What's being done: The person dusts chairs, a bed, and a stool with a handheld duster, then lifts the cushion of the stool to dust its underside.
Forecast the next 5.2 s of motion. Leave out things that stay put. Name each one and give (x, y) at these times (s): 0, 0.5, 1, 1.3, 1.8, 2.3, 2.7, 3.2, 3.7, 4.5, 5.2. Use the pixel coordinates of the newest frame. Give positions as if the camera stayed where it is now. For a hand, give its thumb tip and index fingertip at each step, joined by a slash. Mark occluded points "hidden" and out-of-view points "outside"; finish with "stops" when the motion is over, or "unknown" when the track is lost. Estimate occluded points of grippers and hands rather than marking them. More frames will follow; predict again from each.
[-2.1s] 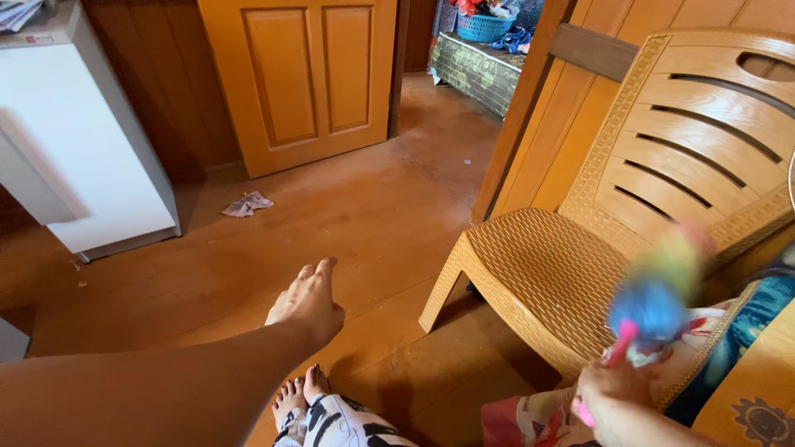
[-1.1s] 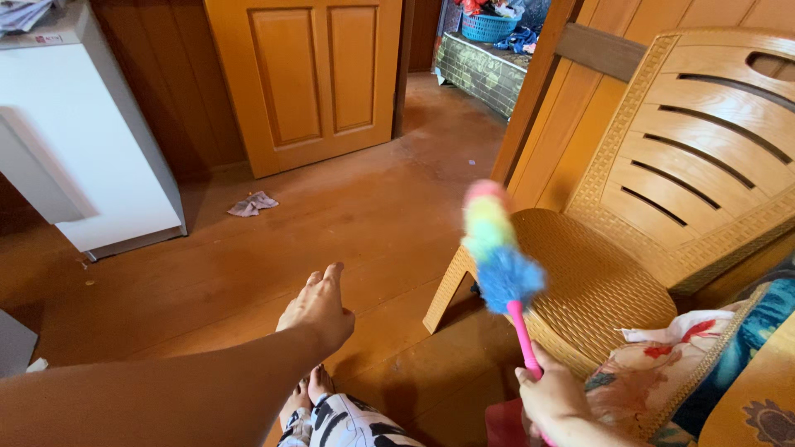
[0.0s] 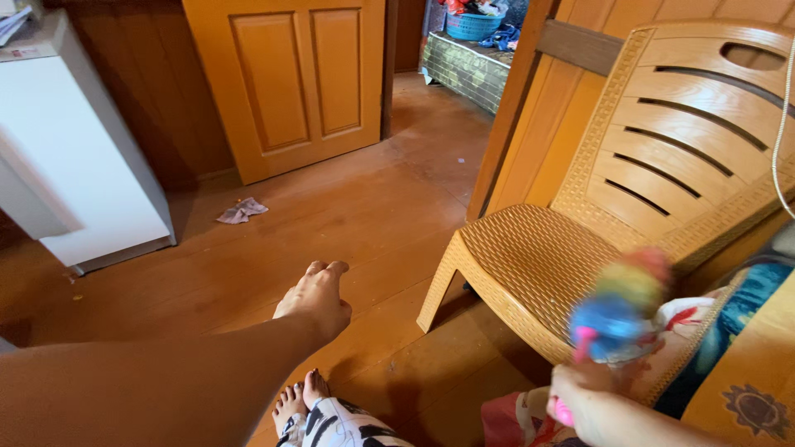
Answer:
rainbow duster with pink handle: (606, 325) (624, 329) (615, 320) (515, 267) (526, 260) (608, 260) (581, 251) (620, 274) (579, 245) (538, 288) (373, 173)
left hand: (336, 307)/(341, 266) (343, 307)/(346, 265) (348, 305)/(347, 262) (356, 299)/(356, 267) (377, 239)/(372, 218) (371, 234)/(366, 216) (366, 234)/(362, 218) (371, 236)/(366, 221) (373, 240)/(368, 227) (358, 245)/(352, 236) (263, 219)/(242, 200)
right hand: (555, 371)/(563, 350) (561, 364)/(582, 348) (550, 358)/(554, 350) (535, 343)/(531, 321) (529, 305)/(532, 294) (568, 278)/(570, 274) (591, 259)/(588, 261) (596, 299)/(598, 303) (568, 311)/(566, 297) (522, 338)/(526, 320) (398, 230)/(399, 237)

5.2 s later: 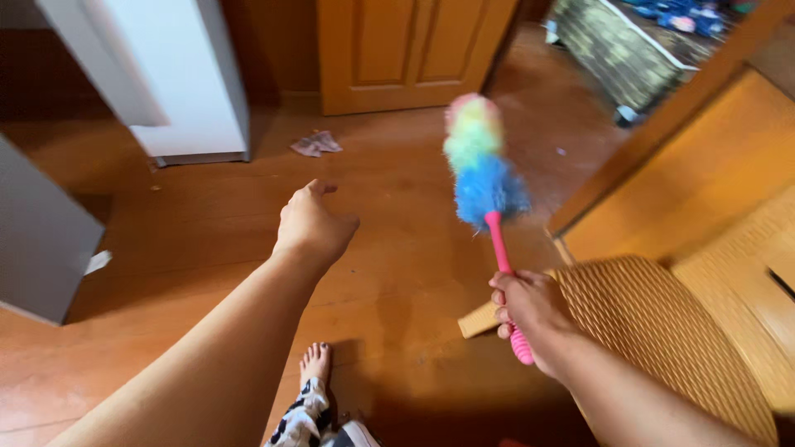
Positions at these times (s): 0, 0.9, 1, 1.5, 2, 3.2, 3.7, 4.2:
rainbow duster with pink handle: (488, 196) outside outside outside outside outside outside outside
left hand: (347, 223)/(328, 187) outside outside outside outside outside outside outside
right hand: (495, 278)/(494, 286) outside outside outside (1, 166)/(1, 159) outside outside outside

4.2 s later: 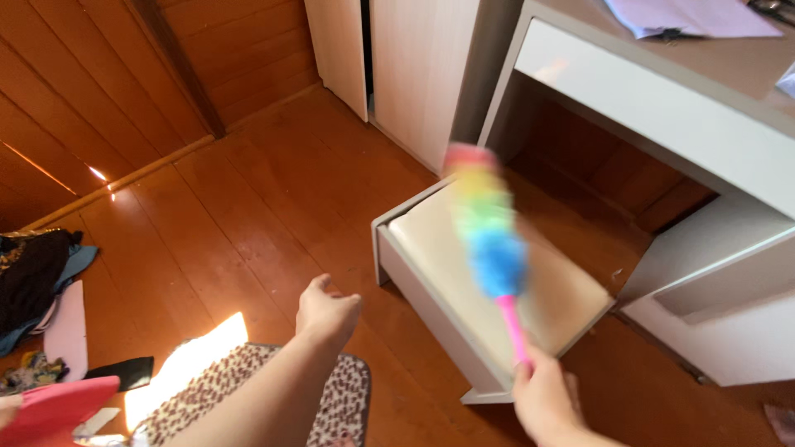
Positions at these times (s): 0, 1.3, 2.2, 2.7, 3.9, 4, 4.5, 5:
rainbow duster with pink handle: (498, 263) (524, 337) (647, 367) (436, 269) (420, 270) (372, 251) (514, 349) (529, 392)
left hand: (354, 303)/(325, 277) (373, 287)/(357, 257) (378, 288)/(358, 254) (328, 253)/(317, 217) (318, 236)/(321, 205) stops
right hand: (511, 362)/(514, 330) (497, 432)/(500, 430) (565, 414)/(551, 435) (421, 361)/(426, 366) (380, 350)/(384, 357) (364, 346)/(370, 358) (434, 375)/(427, 386) (442, 399)/(439, 413)

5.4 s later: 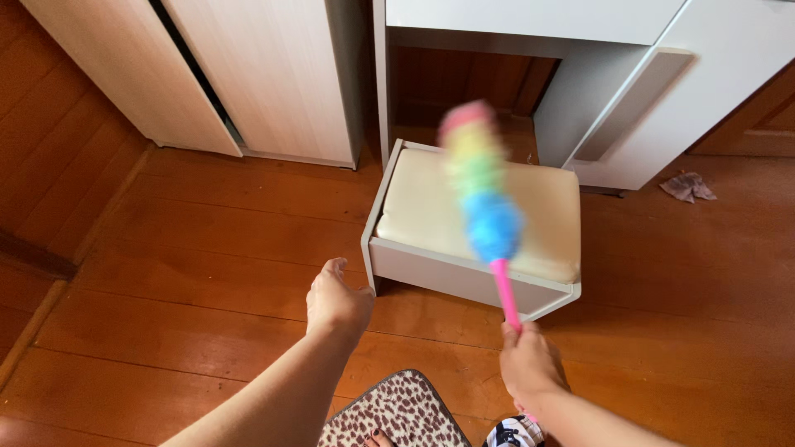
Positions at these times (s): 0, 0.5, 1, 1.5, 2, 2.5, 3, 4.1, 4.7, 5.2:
rainbow duster with pink handle: (493, 228) (644, 287) (641, 315) (650, 275) (654, 241) (624, 226) (637, 218) (639, 217) (485, 151) (447, 247)
cream padded stool cushion: (472, 214) (472, 214) (472, 214) (472, 214) (472, 214) (472, 214) (484, 210) (489, 195) (422, 148) (410, 122)
left hand: (366, 292)/(339, 263) (375, 294)/(349, 264) (421, 280)/(405, 249) (522, 243)/(529, 222) (551, 210)/(550, 190) (567, 210)/(549, 174) (582, 201)/(552, 170) (557, 205)/(532, 148) (466, 120)/(447, 97) (445, 85)/(435, 77)
right hand: (513, 329)/(519, 341) (559, 334)/(557, 346) (580, 367)/(574, 379) (591, 326)/(591, 327) (595, 280)/(587, 282) (583, 267)/(578, 271) (582, 261)/(579, 262) (579, 265)/(579, 271) (482, 263)/(469, 275) (445, 314)/(438, 327)

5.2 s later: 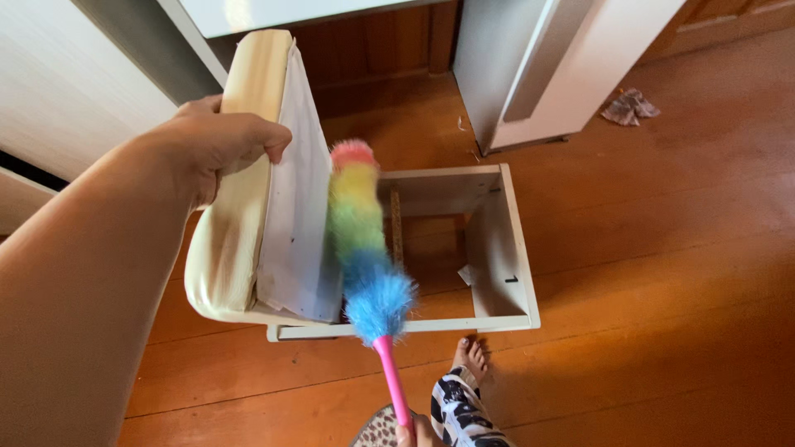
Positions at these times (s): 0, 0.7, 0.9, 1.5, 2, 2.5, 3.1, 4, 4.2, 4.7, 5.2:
rainbow duster with pink handle: (376, 298) (303, 241) (313, 292) (366, 300) (331, 297) (481, 275) (324, 331) (177, 379) (307, 320) (404, 337) (342, 303)
cream padded stool cushion: (267, 186) (191, 198) (185, 206) (127, 275) (107, 321) (105, 335) (100, 338) (113, 383) (104, 386) (97, 392) (96, 380)
left hand: (273, 154)/(267, 130) (132, 148)/(134, 145) (106, 177)/(100, 176) outside outside outside outside outside outside outside outside
right hand: (392, 386)/(390, 401) (358, 404)/(356, 415) (377, 419)/(377, 432) (402, 399)/(415, 416) (393, 379)/(403, 406) (462, 359)/(458, 375) (382, 432)/outside outside (401, 416)/(415, 424) (477, 420)/(488, 426) (406, 377)/(426, 397)

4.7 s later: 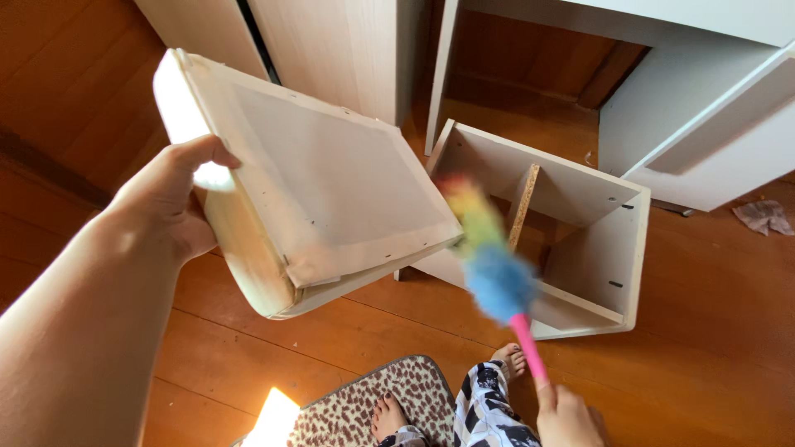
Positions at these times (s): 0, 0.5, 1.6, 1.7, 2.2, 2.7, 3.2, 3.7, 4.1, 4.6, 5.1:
rainbow duster with pink handle: (501, 284) (493, 216) (535, 286) (543, 282) (446, 187) (464, 206) (454, 218) (401, 205) (388, 147) (449, 181) (456, 231)
left hand: (238, 163)/(221, 160) (255, 146)/(243, 141) (255, 148)/(240, 143) (258, 148)/(239, 143) (233, 105)/(233, 138) (228, 116)/(235, 146) (224, 122)/(233, 150) (226, 122)/(237, 147) (223, 124)/(235, 150) (226, 121)/(226, 151) (221, 119)/(227, 148)
right hand: (542, 374)/(543, 390) (524, 293)/(524, 322) (529, 388)/(531, 403) (530, 383)/(529, 401) (473, 331)/(464, 368) (496, 299)/(495, 344) (507, 297)/(514, 334) (474, 305)/(493, 362) (453, 311)/(456, 339) (499, 280)/(500, 333) (502, 306)/(502, 360)

